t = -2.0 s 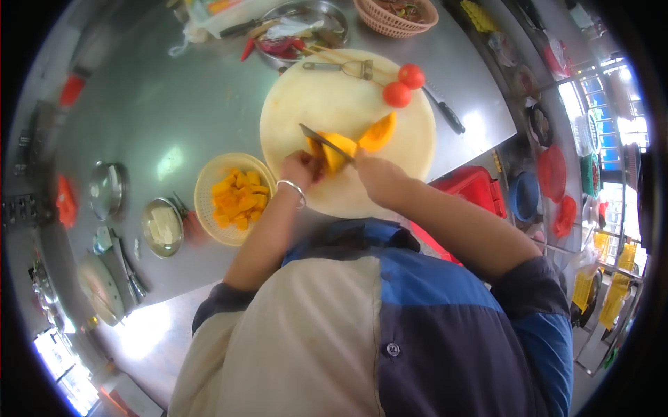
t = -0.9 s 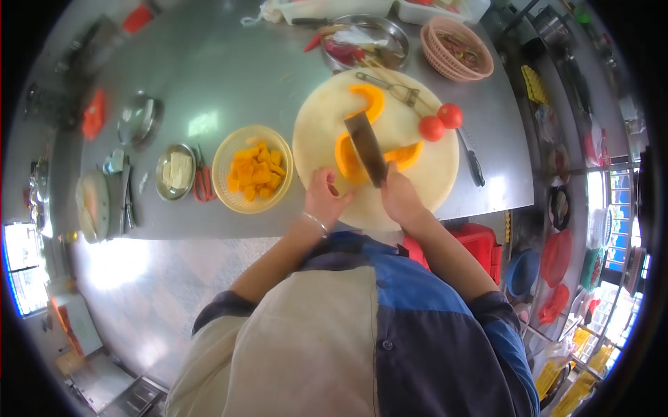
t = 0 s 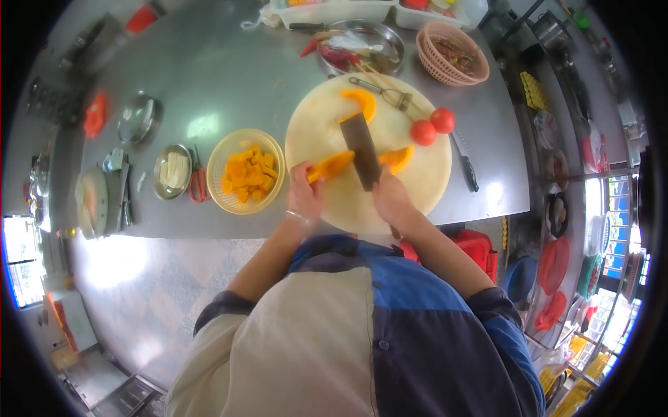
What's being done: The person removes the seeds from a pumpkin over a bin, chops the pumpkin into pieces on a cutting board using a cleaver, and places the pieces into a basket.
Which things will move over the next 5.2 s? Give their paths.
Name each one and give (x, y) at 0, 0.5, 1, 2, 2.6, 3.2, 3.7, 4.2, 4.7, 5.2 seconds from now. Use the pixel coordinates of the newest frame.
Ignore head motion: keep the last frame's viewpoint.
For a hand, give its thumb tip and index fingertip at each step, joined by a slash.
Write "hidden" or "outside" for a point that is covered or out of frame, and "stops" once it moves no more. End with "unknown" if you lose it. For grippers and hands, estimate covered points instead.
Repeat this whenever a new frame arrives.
cleaver with wooden handle: (361, 152) (369, 147) (342, 154) (332, 157) (317, 169) (313, 186) (387, 190) (343, 202) (275, 188) (381, 228)
long pumpkin slice: (331, 166) (331, 169) (335, 169) (338, 168) (342, 166) (340, 166) (341, 166) (344, 167) (251, 159) hidden
left hand: (323, 179)/(310, 163) (320, 182)/(312, 168) (325, 180)/(316, 166) (322, 192)/(312, 182) (319, 196)/(312, 188) (312, 201)/(310, 199) (320, 198)/(320, 174) (348, 193)/(352, 160) (260, 167)/(255, 149) (367, 156)/(376, 147)
right hand: (376, 183)/(382, 171) (385, 184)/(388, 171) (367, 179)/(367, 175) (360, 188)/(359, 180) (351, 199)/(349, 187) (349, 212)/(346, 203) (377, 221)/(382, 215) (325, 219)/(332, 217) (277, 215)/(281, 209) (368, 256)/(375, 247)

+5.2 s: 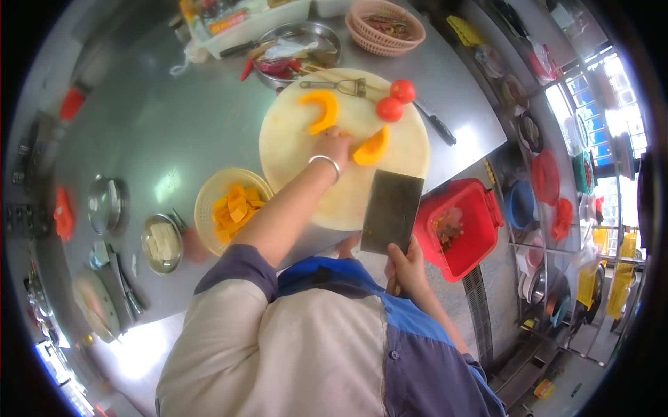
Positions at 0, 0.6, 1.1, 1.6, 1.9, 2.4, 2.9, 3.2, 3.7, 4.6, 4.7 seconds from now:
cleaver with wooden handle: (391, 214) (405, 200) (405, 202) (413, 199) (410, 197) (320, 170) (317, 157) (315, 164) (315, 161) (312, 173) (305, 172)
crescent pumpkin slice: (328, 109) (328, 109) (328, 109) (328, 109) (314, 158) (315, 181) (315, 180) (316, 180) (319, 172) stops
left hand: (346, 152)/(351, 141) (240, 205)/(240, 193) (269, 193)/(275, 182) (327, 135)/(318, 114) (300, 177)/(300, 161) (293, 202)/(305, 194) (291, 195)/(302, 195) (288, 197)/(302, 194) (293, 204)/(307, 197) (300, 209)/(301, 200) (301, 208)/(299, 201)
right hand: (390, 245)/(393, 234) (407, 231)/(408, 218) (410, 232)/(412, 219) (414, 232)/(417, 215) (411, 229)/(414, 213) (363, 199)/(359, 190) (355, 184)/(349, 175) (350, 190)/(345, 178) (352, 192)/(347, 182) (349, 205)/(344, 192) (347, 207)/(343, 195)

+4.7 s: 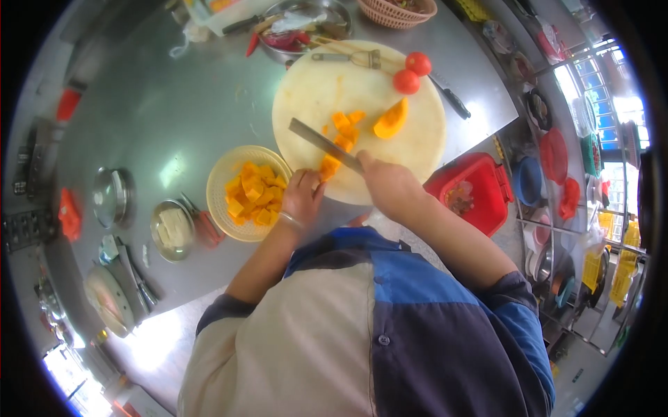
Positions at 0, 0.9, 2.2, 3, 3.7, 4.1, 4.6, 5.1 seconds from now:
cleaver with wooden handle: (327, 146) (374, 140) (327, 161) (452, 155) (386, 126) (374, 131) (367, 130) (358, 140)
crescent pumpkin slice: (337, 147) (333, 155) (313, 132) hidden hidden hidden hidden hidden
short pumpkin wedge: (391, 120) (391, 120) (391, 120) (391, 120) (381, 148) (373, 151) stops
left hand: (321, 184)/(320, 177) (324, 162)/(320, 155) (316, 143)/(317, 123) (356, 145)/(352, 117) (372, 162)/(361, 149) (367, 166)/(356, 154) (360, 171)/(349, 159) (353, 177)/(345, 167)
right hand: (372, 181)/(367, 169) (385, 182)/(389, 169) (320, 183)/(324, 176) (445, 187)/(447, 181) (417, 161)/(414, 152) (409, 163)/(405, 153) (403, 167)/(397, 153) (396, 179)/(391, 167)

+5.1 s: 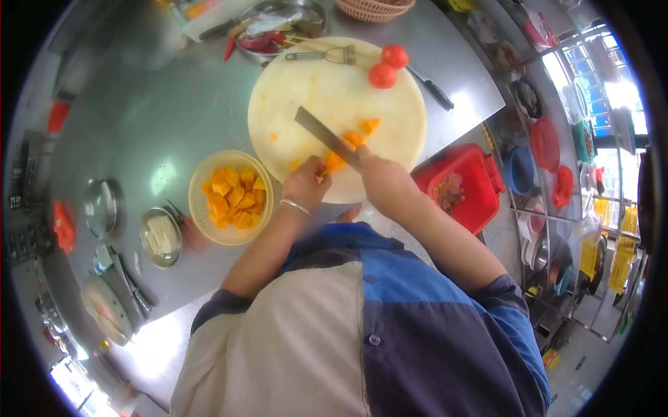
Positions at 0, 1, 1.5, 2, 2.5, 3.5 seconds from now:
cleaver with wooden handle: (329, 139) (396, 132) (379, 146) (276, 179) (382, 151) (384, 169)
short pumpkin wedge: (342, 151) (348, 145) (363, 130) (252, 166) hidden hidden
left hand: (329, 176)/(321, 167) (331, 161)/(323, 146) (371, 147)/(371, 122) (265, 169)/(255, 150) (297, 222)/(298, 216) (229, 226)/(230, 217)
right hand: (370, 176)/(365, 164) (401, 159)/(403, 151) (385, 169)/(383, 160) (292, 203)/(289, 192) (385, 180)/(387, 171) (387, 196)/(389, 190)

